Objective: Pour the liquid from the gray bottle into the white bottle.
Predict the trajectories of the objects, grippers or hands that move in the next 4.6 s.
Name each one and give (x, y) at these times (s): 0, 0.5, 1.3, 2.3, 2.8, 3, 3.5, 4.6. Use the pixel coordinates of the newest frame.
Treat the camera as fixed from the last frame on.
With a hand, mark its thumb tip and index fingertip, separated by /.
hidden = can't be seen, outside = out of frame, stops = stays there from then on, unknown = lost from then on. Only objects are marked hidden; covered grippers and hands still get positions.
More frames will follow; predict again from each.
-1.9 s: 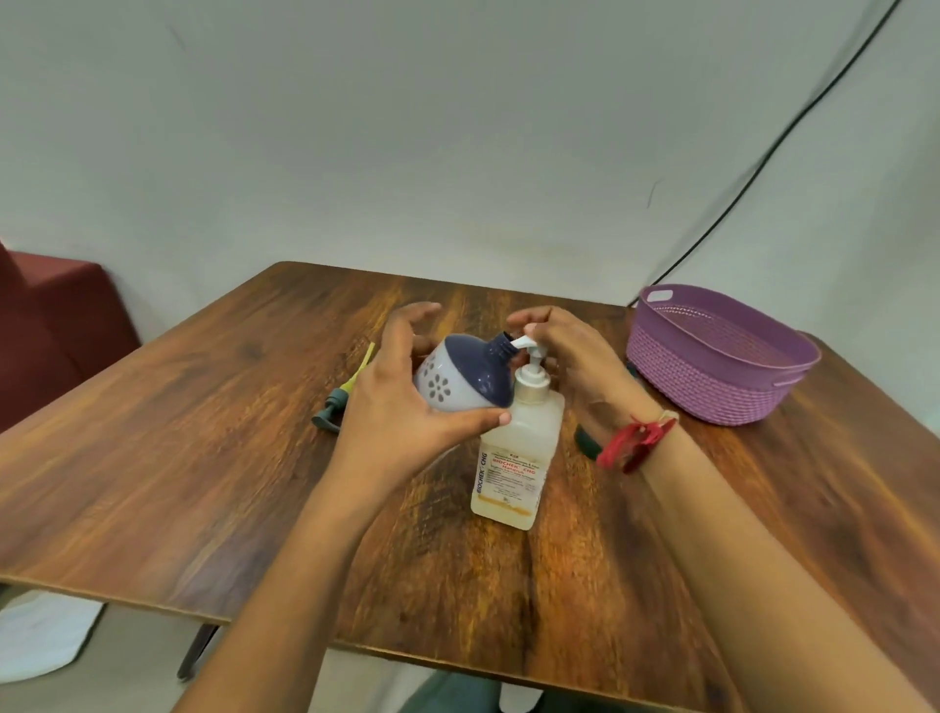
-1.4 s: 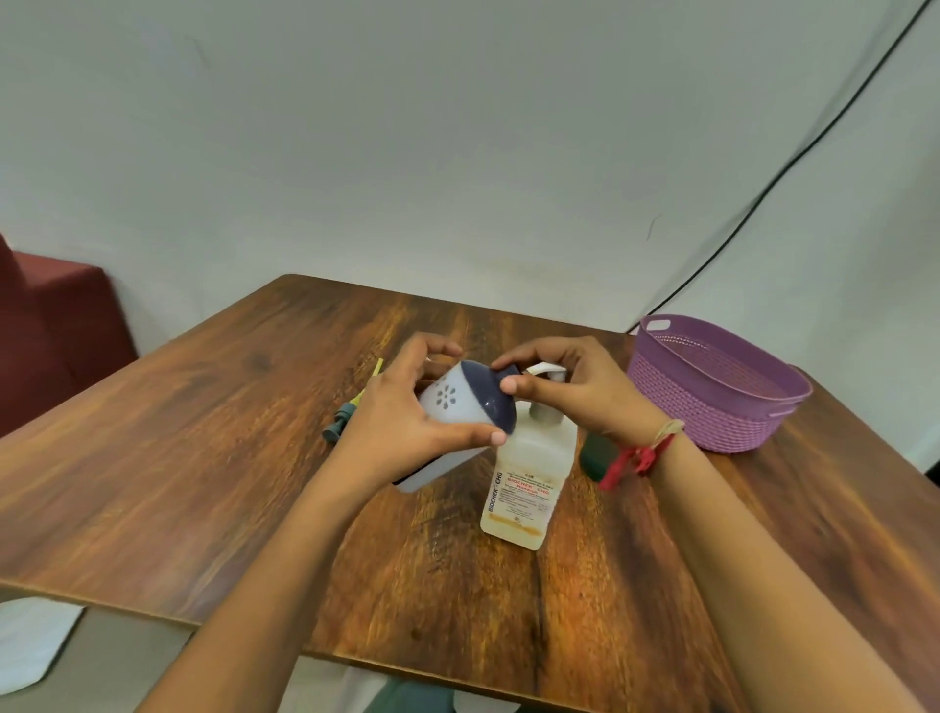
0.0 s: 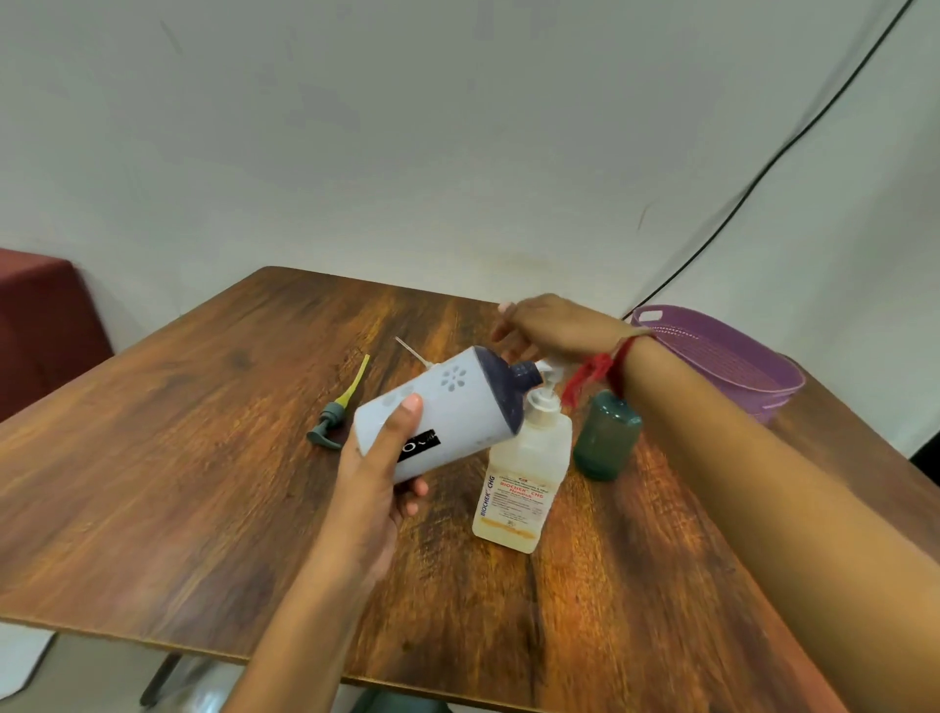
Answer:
gray bottle with dark blue top: (444, 413) (448, 409) (441, 391) stops
left hand: (414, 405)/(426, 401) (424, 399)/(427, 403) (401, 384)/(419, 385) (404, 362)/(420, 384) (400, 367)/(420, 389) (398, 369)/(421, 387) (400, 364)/(421, 380) (403, 368)/(412, 379)
right hand: (496, 305)/(489, 346) (515, 352)/(485, 355) (503, 349)/(477, 354) (510, 346)/(478, 353) (509, 351)/(480, 362) (515, 338)/(490, 355) (507, 343)/(484, 351) (506, 353)/(477, 354)

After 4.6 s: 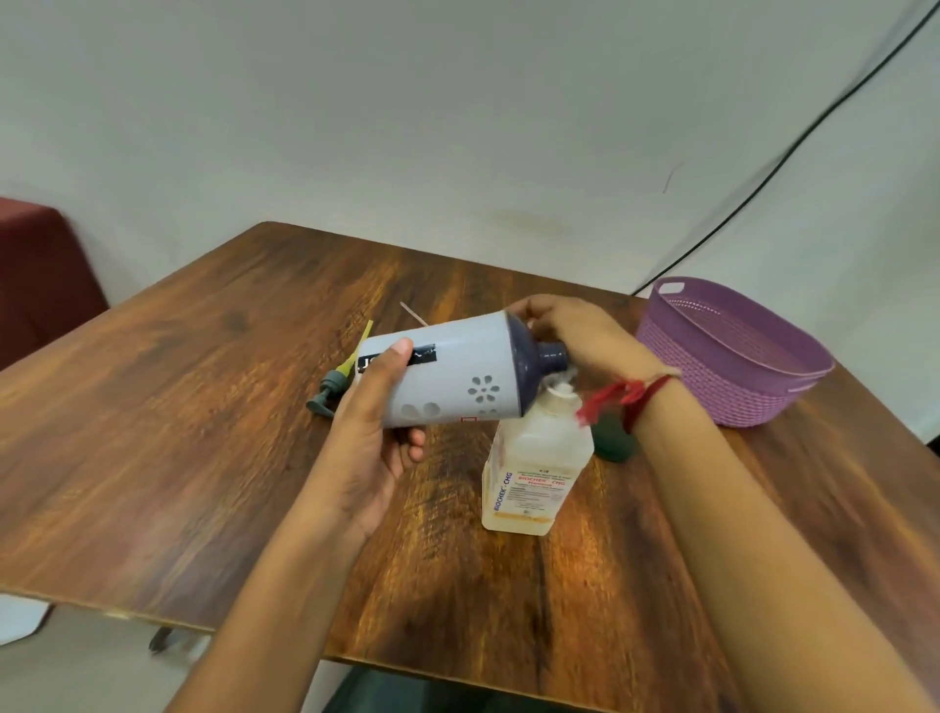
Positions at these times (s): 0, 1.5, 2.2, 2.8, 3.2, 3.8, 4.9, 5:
right hand: (525, 324)/(493, 324) (545, 324)/(509, 314) (527, 316)/(506, 328) (522, 340)/(493, 332) (527, 327)/(502, 333) (528, 318)/(504, 322) (531, 323)/(503, 333) (533, 324)/(504, 331)

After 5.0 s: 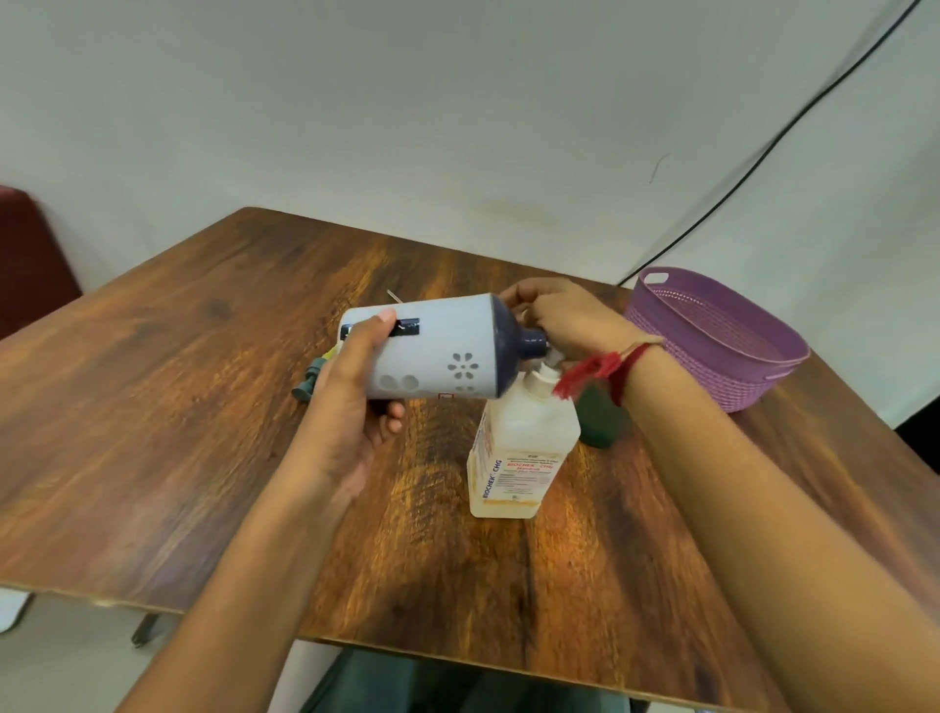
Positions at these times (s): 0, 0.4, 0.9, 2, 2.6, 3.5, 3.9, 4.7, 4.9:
left hand: (397, 306)/(409, 329) (390, 327)/(415, 349) (384, 306)/(406, 335) (397, 317)/(414, 341) (394, 314)/(422, 330) (398, 302)/(419, 327) (393, 319)/(423, 340) (387, 323)/(416, 347) (386, 325)/(411, 343)
right hand: (519, 312)/(490, 318) (522, 317)/(490, 322) (511, 305)/(486, 321) (522, 312)/(493, 315) (510, 297)/(492, 306) (513, 311)/(494, 314) (522, 314)/(495, 317) (510, 304)/(486, 307) (534, 319)/(495, 288)

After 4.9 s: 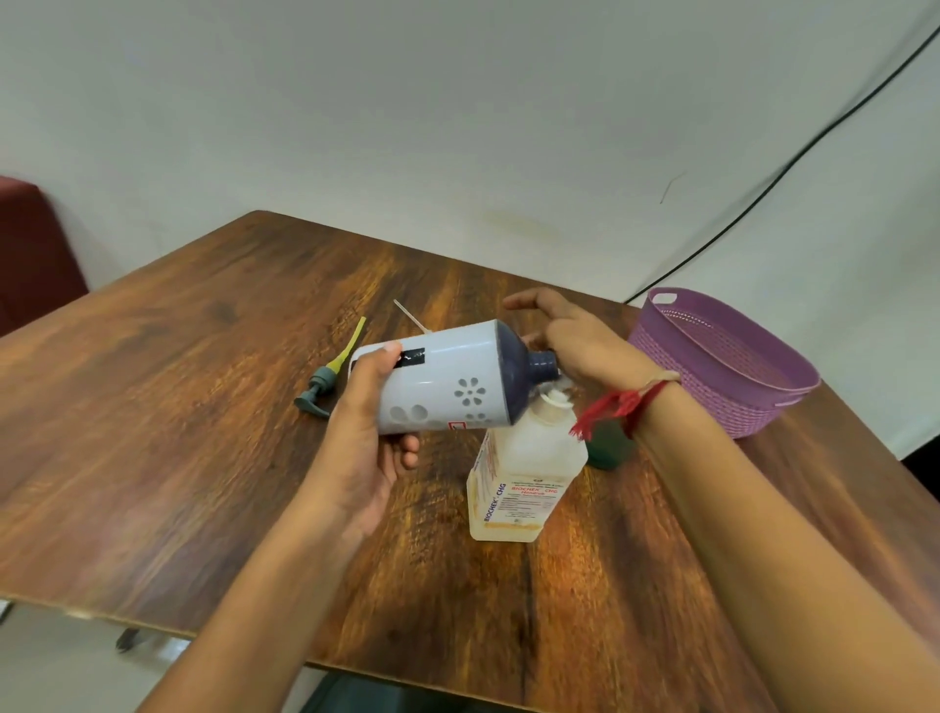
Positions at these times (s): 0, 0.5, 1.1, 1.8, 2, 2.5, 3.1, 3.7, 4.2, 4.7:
left hand: (395, 342)/(419, 361) (402, 344)/(428, 368) (395, 337)/(421, 359) (399, 335)/(428, 361) (396, 327)/(421, 356) (395, 320)/(419, 348) (398, 322)/(424, 351) stops
right hand: (543, 338)/(504, 306) (536, 336)/(500, 302) (530, 320)/(496, 329) (537, 330)/(502, 334) (533, 331)/(500, 331) (532, 340)/(498, 335) (534, 332)/(501, 333) (536, 338)/(504, 346) (529, 344)/(497, 347) (518, 332)/(492, 347)

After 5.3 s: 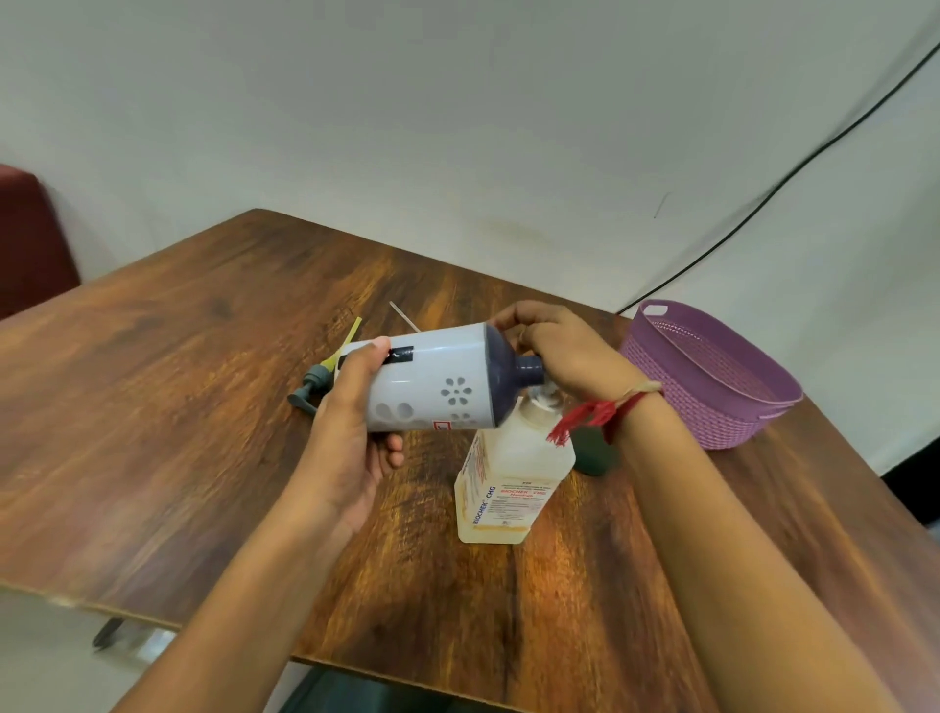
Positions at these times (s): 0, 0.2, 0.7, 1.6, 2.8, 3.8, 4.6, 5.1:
left hand: (384, 335)/(406, 363) (388, 324)/(409, 357) (394, 323)/(417, 353) (390, 338)/(418, 363) (403, 327)/(415, 352) (391, 332)/(413, 358) stops

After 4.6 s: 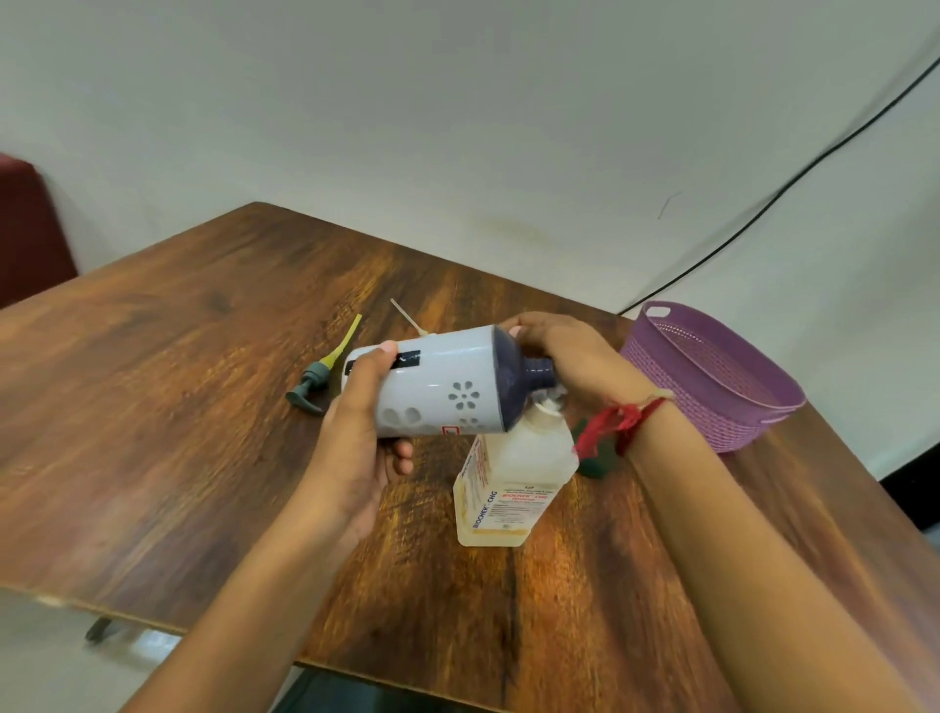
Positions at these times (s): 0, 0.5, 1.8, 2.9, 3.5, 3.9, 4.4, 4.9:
left hand: (388, 337)/(416, 367) (389, 331)/(412, 356) (407, 321)/(420, 348) (394, 338)/(418, 364) (402, 319)/(418, 342) (399, 324)/(419, 344) stops
right hand: (510, 335)/(488, 340) (525, 347)/(492, 336) (515, 331)/(493, 340) (524, 351)/(489, 346) (513, 326)/(488, 336) (512, 335)/(491, 346) stops

